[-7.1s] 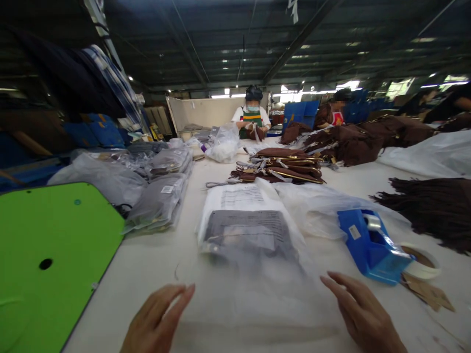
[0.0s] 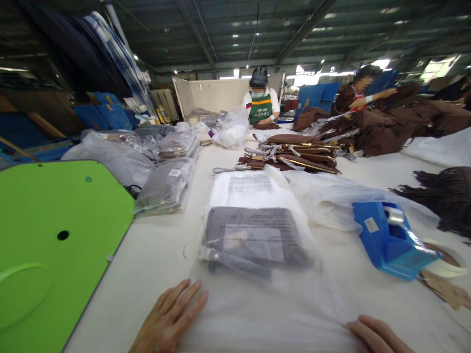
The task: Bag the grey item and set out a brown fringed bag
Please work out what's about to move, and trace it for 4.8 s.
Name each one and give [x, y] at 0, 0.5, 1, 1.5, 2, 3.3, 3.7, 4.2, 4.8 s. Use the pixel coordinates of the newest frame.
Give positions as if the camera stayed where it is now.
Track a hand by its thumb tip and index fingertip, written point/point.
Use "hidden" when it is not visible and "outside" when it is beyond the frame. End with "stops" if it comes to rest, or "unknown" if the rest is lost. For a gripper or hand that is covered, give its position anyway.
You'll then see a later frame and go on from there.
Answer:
grey item in translucent plastic bag: [256, 250] [255, 257] [254, 258] [254, 254] [255, 253] [247, 251] [248, 249] [244, 244] [244, 246]
left hand: [176, 313]/[205, 296] [161, 304]/[183, 288] [185, 307]/[201, 293] [202, 249]/[199, 263] [199, 246]/[196, 262] [265, 258]/[265, 233] stops

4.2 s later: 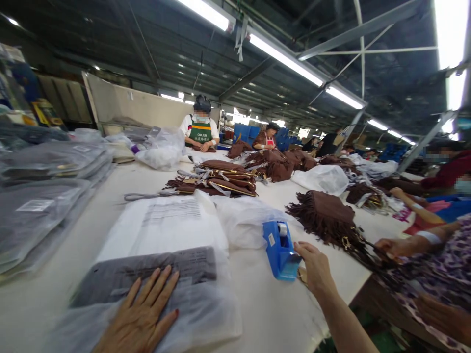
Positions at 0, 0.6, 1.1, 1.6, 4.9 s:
grey item in translucent plastic bag: [151, 299] [149, 304] [154, 311] [159, 308] [145, 315]
left hand: [172, 311]/[180, 279] [173, 311]/[180, 278] [176, 313]/[180, 275] [177, 312]/[179, 274] [82, 315]/[92, 285]
right hand: [297, 246]/[294, 255] [298, 283]/[295, 291] [207, 295]/[215, 305] [207, 278]/[217, 276] [161, 307]/[175, 313]

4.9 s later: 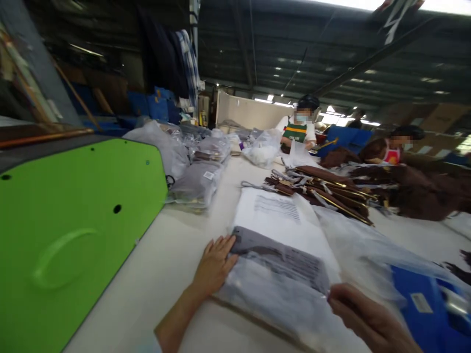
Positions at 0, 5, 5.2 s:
grey item in translucent plastic bag: [274, 284] [199, 179] [199, 179]
brown fringed bag: hidden [410, 219] outside
right hand: [314, 294]/[319, 308] [421, 199]/[414, 201] [423, 260]/[407, 265]

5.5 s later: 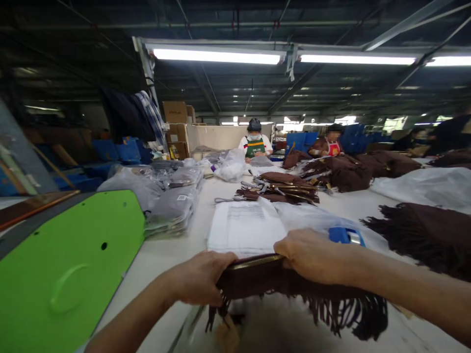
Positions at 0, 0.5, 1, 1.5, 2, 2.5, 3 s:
brown fringed bag: [291, 284] [292, 300] [270, 301] [254, 235] [253, 298] [249, 301] [249, 301]
left hand: [218, 305]/[241, 276] [220, 311]/[238, 282] [212, 298]/[211, 283] [204, 226]/[204, 225] [206, 333]/[218, 316] outside/[177, 325] [193, 335]/[193, 332]
right hand: [289, 260]/[286, 265] [296, 274]/[290, 280] [318, 291]/[311, 289] unknown

